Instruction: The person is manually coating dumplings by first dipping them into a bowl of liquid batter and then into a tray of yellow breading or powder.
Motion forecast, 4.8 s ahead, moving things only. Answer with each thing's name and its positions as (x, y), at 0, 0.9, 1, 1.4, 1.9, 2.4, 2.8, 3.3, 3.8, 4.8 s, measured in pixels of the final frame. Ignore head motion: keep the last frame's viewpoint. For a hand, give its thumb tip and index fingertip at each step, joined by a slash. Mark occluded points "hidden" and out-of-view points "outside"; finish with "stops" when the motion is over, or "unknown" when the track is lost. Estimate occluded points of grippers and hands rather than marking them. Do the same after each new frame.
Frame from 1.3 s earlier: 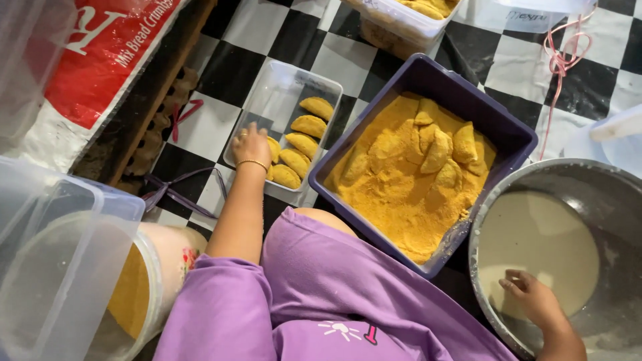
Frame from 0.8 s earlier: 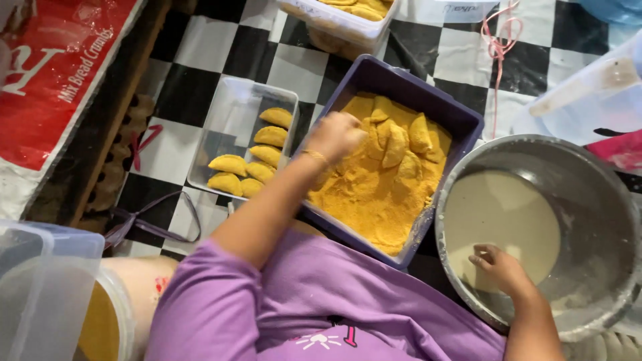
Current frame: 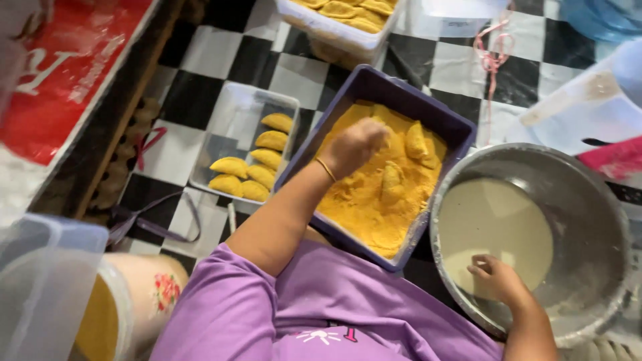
yellow breaded dumpling: (382, 137) (238, 150) stops
yellow breaded dumpling: (392, 183) (392, 183) (392, 183) (392, 183) (408, 195) (276, 103) (237, 126) (240, 137) stops
yellow breaded dumpling: (321, 176) (321, 176) (321, 176) (321, 176) (321, 176) (321, 176) (321, 176) (321, 176) (321, 176) (368, 186)
left hand: (379, 146)/(382, 136) (226, 134)/(229, 136) (240, 141)/(242, 139) (328, 146)/(328, 138) (396, 201)/(403, 190) (281, 119)/(269, 95) (238, 130)/(226, 122) (246, 130)/(240, 124) (337, 131)/(341, 127) (367, 199)/(369, 182)

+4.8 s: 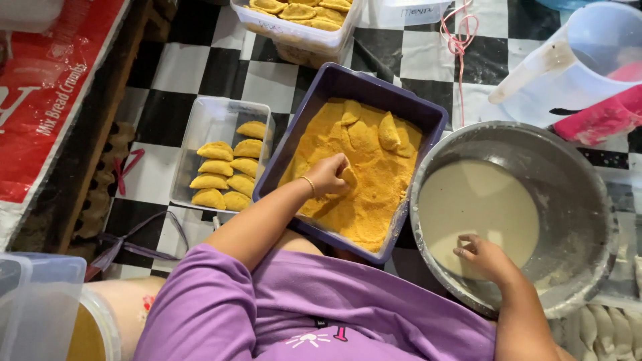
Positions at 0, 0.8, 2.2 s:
yellow breaded dumpling: (346, 175) (214, 115) (219, 129)
left hand: (347, 187)/(347, 171) (216, 119)/(205, 110) (311, 156)/(301, 149)

